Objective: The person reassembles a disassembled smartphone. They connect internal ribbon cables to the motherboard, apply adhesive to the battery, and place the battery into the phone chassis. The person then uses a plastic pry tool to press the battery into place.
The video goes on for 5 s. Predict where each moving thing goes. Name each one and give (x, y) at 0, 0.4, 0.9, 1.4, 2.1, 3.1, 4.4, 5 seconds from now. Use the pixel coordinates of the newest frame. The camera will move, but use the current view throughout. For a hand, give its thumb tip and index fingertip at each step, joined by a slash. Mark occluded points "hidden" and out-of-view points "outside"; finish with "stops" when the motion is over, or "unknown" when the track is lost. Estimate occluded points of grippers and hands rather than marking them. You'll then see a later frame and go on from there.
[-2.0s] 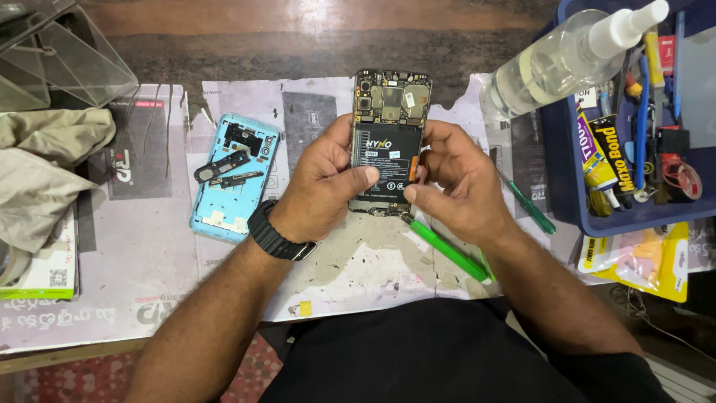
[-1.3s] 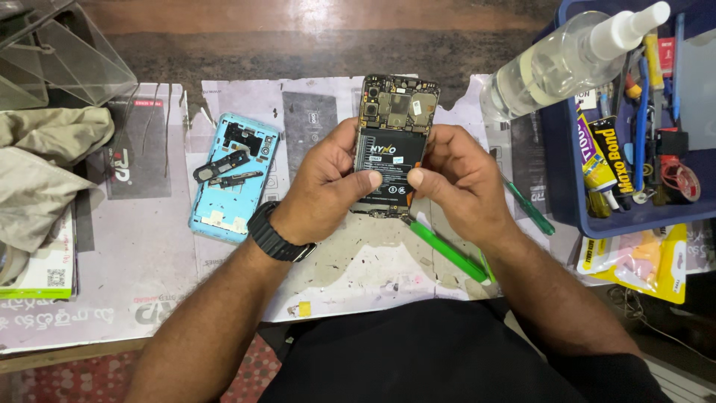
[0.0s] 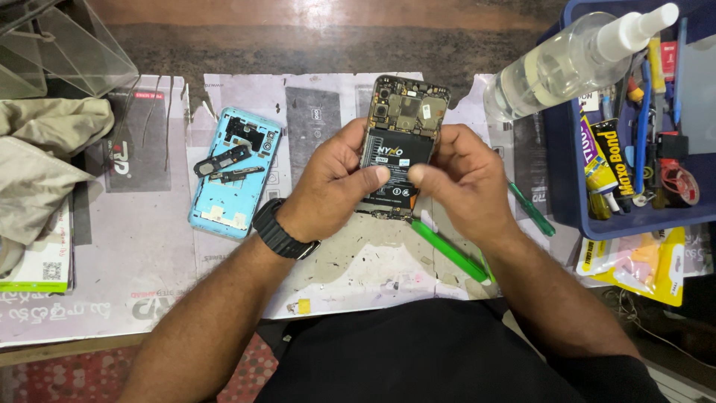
opened smartphone chassis with battery: (401, 147) (404, 151) (413, 160) (415, 162) (414, 161) (373, 148) (383, 173) (385, 172)
green utility knife: (447, 250) (447, 250) (447, 250) (447, 250) (447, 250) (447, 250) (503, 191) (493, 183)
left hand: (386, 173)/(398, 135) (391, 177)/(402, 139) (399, 185)/(410, 148) (401, 186)/(411, 146) (403, 185)/(412, 147) (376, 154)/(377, 136) (390, 167)/(380, 162) (391, 167)/(381, 162)
right hand: (416, 170)/(416, 145) (418, 166)/(418, 150) (428, 163)/(423, 141) (432, 162)/(424, 144) (430, 172)/(427, 141) (461, 247)/(467, 227) (473, 191)/(459, 166) (466, 184)/(451, 163)

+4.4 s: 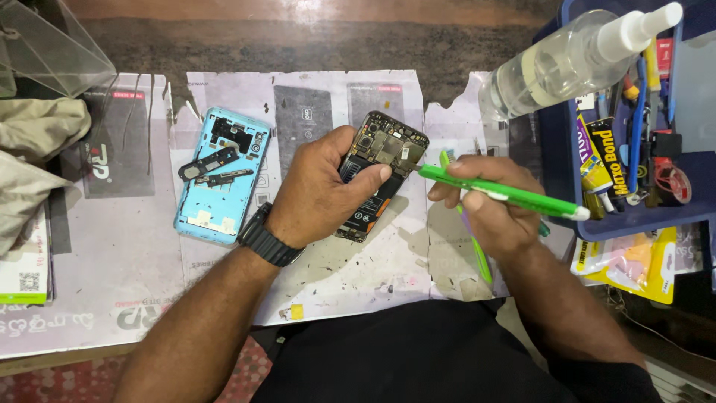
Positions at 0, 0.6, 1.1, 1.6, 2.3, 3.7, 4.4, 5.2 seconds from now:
opened smartphone chassis with battery: (378, 176) (380, 175) (380, 176) (380, 176) (360, 162) (49, 178) outside (304, 142)
green utility knife: (501, 193) (489, 182) (485, 163) (501, 169) (444, 225) stops
black loudspeaker module: (208, 163) (208, 163) (208, 163) (208, 163) (208, 163) hidden (165, 188) (374, 222)
left hand: (385, 170)/(374, 164) (387, 170)/(376, 164) (389, 171)/(378, 166) (387, 171)/(374, 168) (369, 153)/(350, 154) outside/(18, 143) outside (296, 141)/(297, 107)
right hand: (472, 196)/(458, 169) (465, 188)/(449, 165) (474, 167)/(448, 153) (477, 175)/(464, 154) (437, 210)/(419, 200) (254, 226)/(241, 210) (171, 198)/(158, 177) (383, 231)/(381, 216)

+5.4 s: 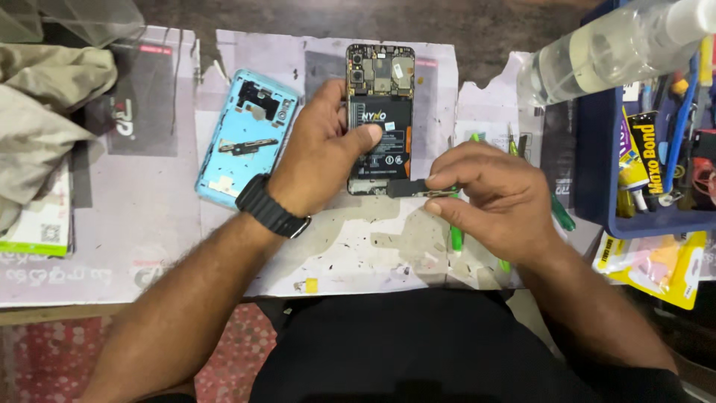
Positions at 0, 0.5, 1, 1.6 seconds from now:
black loudspeaker module: (423, 188) (419, 187) (423, 184) (432, 174)
left hand: (376, 132)/(374, 96) (381, 146)/(380, 102) (378, 135)/(380, 101) (376, 135)/(383, 108)
right hand: (432, 208)/(432, 186) (431, 197)/(434, 173) (429, 187)/(435, 167) (452, 185)/(454, 160)

